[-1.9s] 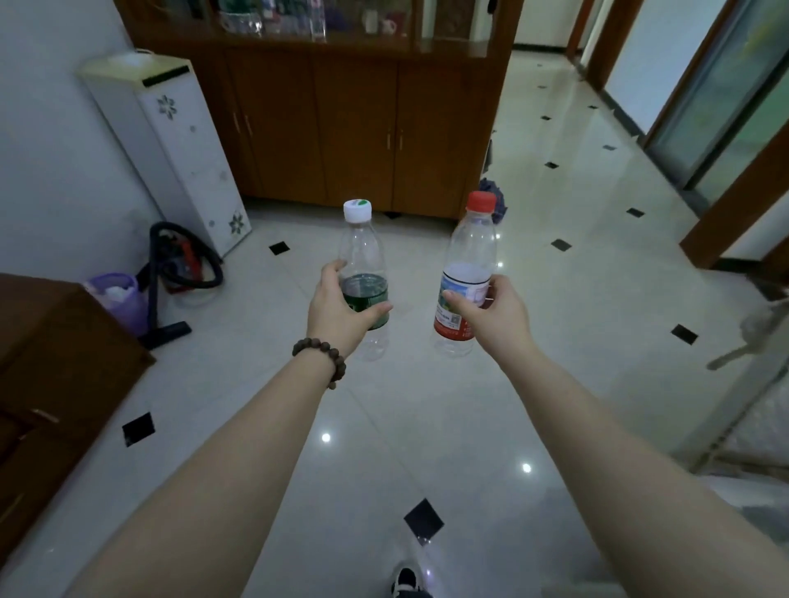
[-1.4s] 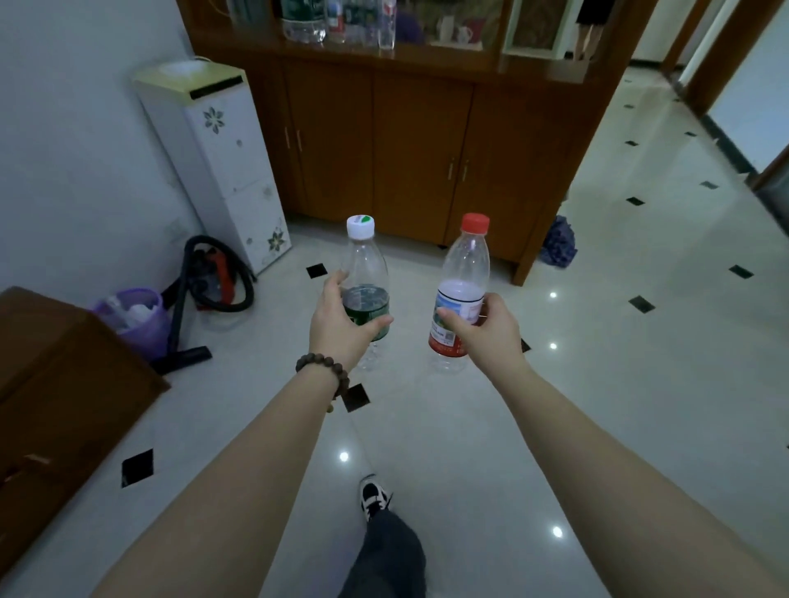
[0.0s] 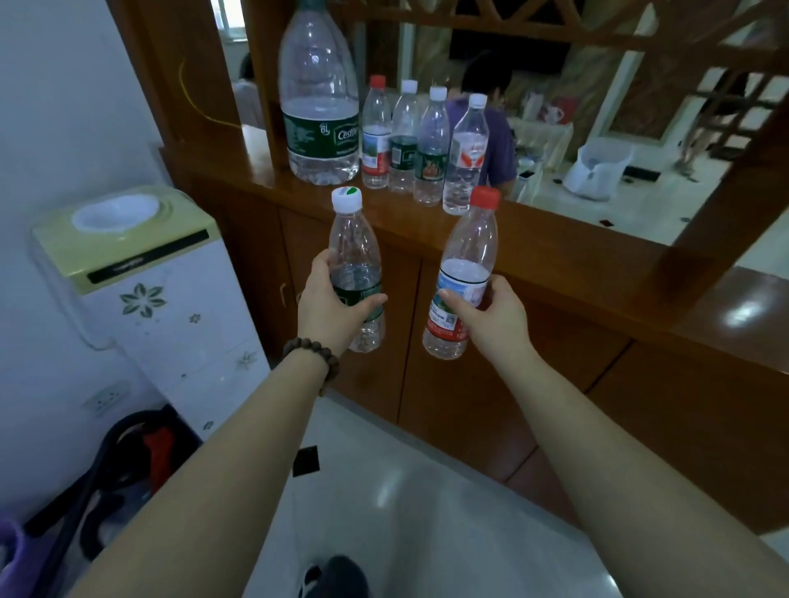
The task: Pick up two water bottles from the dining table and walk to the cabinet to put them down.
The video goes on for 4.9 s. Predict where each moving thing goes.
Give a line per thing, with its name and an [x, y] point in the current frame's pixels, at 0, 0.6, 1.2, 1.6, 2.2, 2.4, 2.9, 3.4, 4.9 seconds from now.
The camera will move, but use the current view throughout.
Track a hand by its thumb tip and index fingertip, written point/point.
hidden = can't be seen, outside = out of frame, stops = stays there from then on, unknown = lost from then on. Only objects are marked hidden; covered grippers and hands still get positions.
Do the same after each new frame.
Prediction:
small white-capped bottle with green label: [356, 274] [341, 140] [354, 144] [356, 140] [356, 141] [356, 141] [356, 141] hidden hidden
red-capped bottle with picture label: [462, 277] [397, 147] [388, 154] [385, 152] [386, 152] [386, 152] [386, 152] hidden hidden
left hand: [384, 293]/[339, 248] [355, 158]/[331, 131] [357, 160]/[340, 143] [356, 170]/[341, 152] [363, 174]/[339, 153] [387, 193]/[369, 169] [496, 254]/[498, 225] [601, 459]/[640, 425] unknown
right hand: [442, 290]/[467, 278] [374, 156]/[399, 147] [371, 164]/[396, 156] [368, 160]/[394, 156] [383, 160]/[409, 155] [404, 182]/[427, 173] [513, 265]/[548, 262] [616, 524]/[686, 575] unknown

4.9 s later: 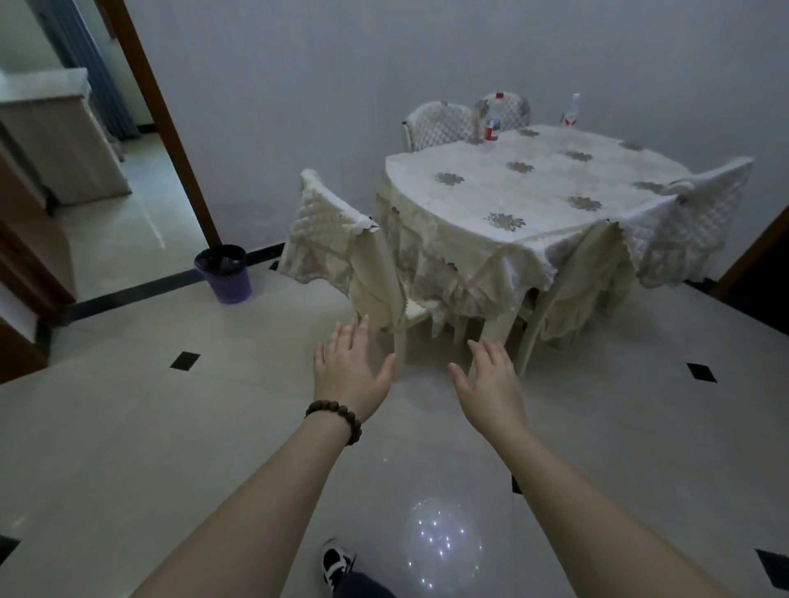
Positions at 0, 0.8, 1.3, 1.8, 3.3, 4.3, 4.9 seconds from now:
red-capped bottle with red and white label: [493, 120] [493, 120] [493, 120] [493, 120] [493, 120] [510, 118] [519, 126]
left hand: [390, 349]/[362, 312] [275, 173]/[258, 156] [279, 134]/[269, 124] [300, 116]/[299, 107] [471, 89]/[481, 83] [531, 96]/[541, 97] [562, 110]/[580, 109]
right hand: [453, 360]/[472, 338] [319, 171]/[332, 166] [309, 136]/[320, 134] [320, 123]/[333, 123] [475, 98]/[491, 103] [511, 101]/[517, 104] [524, 108]/[527, 109]

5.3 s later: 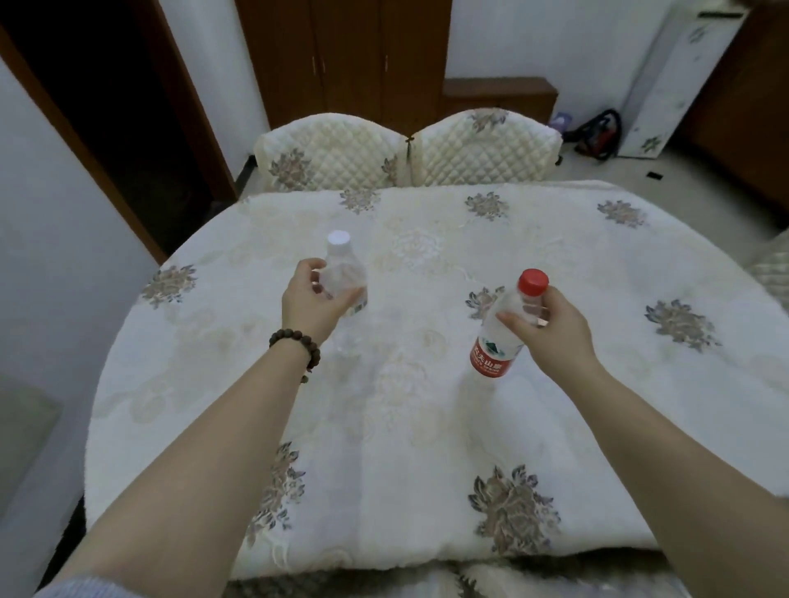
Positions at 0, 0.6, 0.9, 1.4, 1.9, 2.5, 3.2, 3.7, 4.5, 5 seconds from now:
white-capped bottle with white and orange label: [345, 284] [728, 313] outside outside outside outside outside outside outside outside
red-capped bottle with red and white label: [507, 327] outside outside outside outside outside outside outside outside outside
left hand: [361, 285]/[328, 265] [767, 334]/[723, 285] outside outside outside outside outside outside outside outside
right hand: [501, 312]/[515, 290] outside outside outside outside outside outside outside outside outside

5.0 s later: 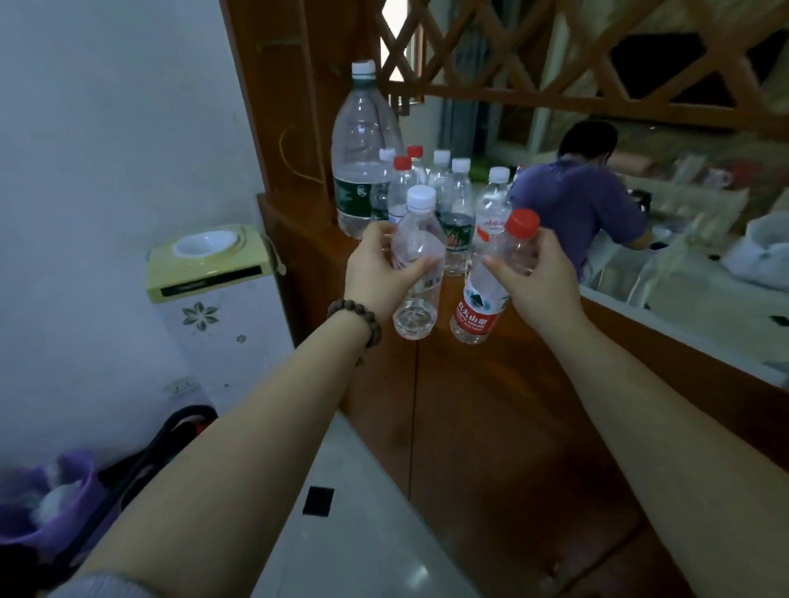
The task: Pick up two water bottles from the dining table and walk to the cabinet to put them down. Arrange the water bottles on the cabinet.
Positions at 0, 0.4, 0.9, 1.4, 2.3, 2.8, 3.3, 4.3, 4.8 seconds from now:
small white-capped bottle with green label: [382, 197] [382, 197] [382, 197] [382, 197] [382, 197] [372, 192] [371, 190] [370, 168] [370, 168]
red-capped bottle with picture label: [401, 197] [401, 197] [401, 197] [401, 197] [401, 197] [401, 197] [401, 197] [393, 197] [382, 192]
small white-capped bottle with green label: [440, 191] [440, 191] [440, 191] [440, 191] [440, 191] [440, 191] [440, 191] [427, 190] [413, 191]
white-capped bottle with white and orange label: [418, 264] [427, 229] [431, 234] stops
red-capped bottle with red and white label: [492, 279] [468, 245] stops
left hand: [434, 258]/[399, 229] [439, 218]/[415, 197] [443, 219]/[420, 199] [431, 217]/[405, 195] [366, 158]/[361, 136] [385, 159]/[384, 142] [380, 162]/[375, 147] [400, 173]/[399, 153] [390, 170]/[390, 154]
right hand: [484, 256]/[509, 229] [456, 217]/[473, 208] [453, 217]/[478, 197] [457, 215]/[487, 183] [399, 130]/[403, 120] [404, 156]/[402, 150] [398, 158]/[395, 149] [430, 169]/[429, 159] [412, 167]/[415, 159]

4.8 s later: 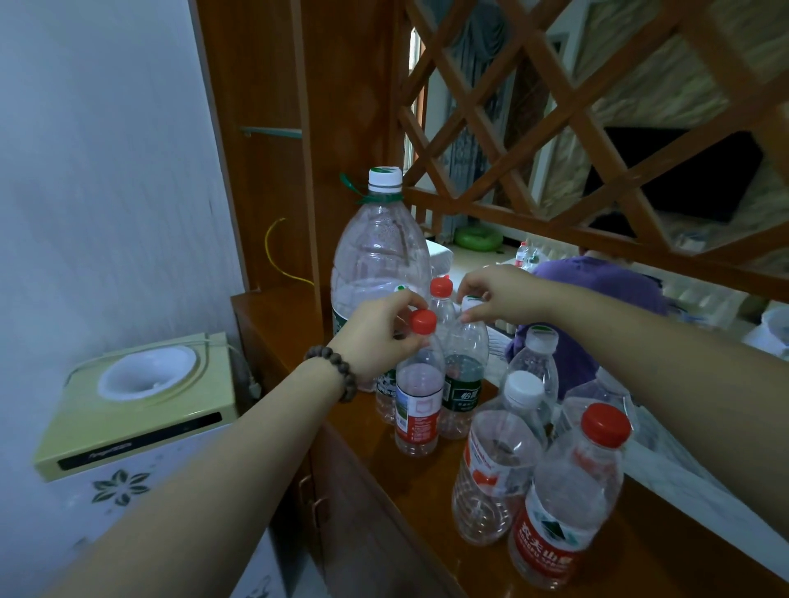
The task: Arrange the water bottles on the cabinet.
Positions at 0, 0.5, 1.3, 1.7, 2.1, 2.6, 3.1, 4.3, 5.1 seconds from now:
red-capped bottle with picture label: [419, 385] [430, 373] stops
small white-capped bottle with green label: [464, 370] [486, 343] stops
white-capped bottle with green and orange label: [535, 366] [535, 366] [522, 407] [505, 403] [515, 408] [543, 393] stops
white-capped bottle with white and orange label: [598, 401] [598, 401] [598, 401] [598, 401] [598, 401] [598, 401] [576, 432] [525, 418] [550, 424]
white-capped bottle with white and orange label: [498, 461] [498, 461] [463, 427] [455, 419] [461, 419] [465, 414] [465, 414] [465, 414] [460, 396]
red-capped bottle with red and white label: [567, 498] [567, 498] [567, 498] [567, 498] [567, 498] [567, 498] [554, 480] [511, 451] [503, 456]
left hand: [428, 335]/[427, 307] [426, 336]/[411, 288] [489, 431]/[452, 367] [477, 415]/[438, 358] [485, 419]/[443, 365] [526, 457]/[491, 410] [613, 549]/[544, 492] [554, 478]/[442, 429] [451, 400]/[404, 377]
right hand: [457, 322]/[459, 306] [504, 307]/[498, 275] [526, 348]/[522, 322] [502, 339]/[496, 314] [507, 348]/[503, 317] [620, 335]/[634, 298] [579, 516]/[592, 439] [571, 394]/[512, 403] [537, 485]/[589, 375]

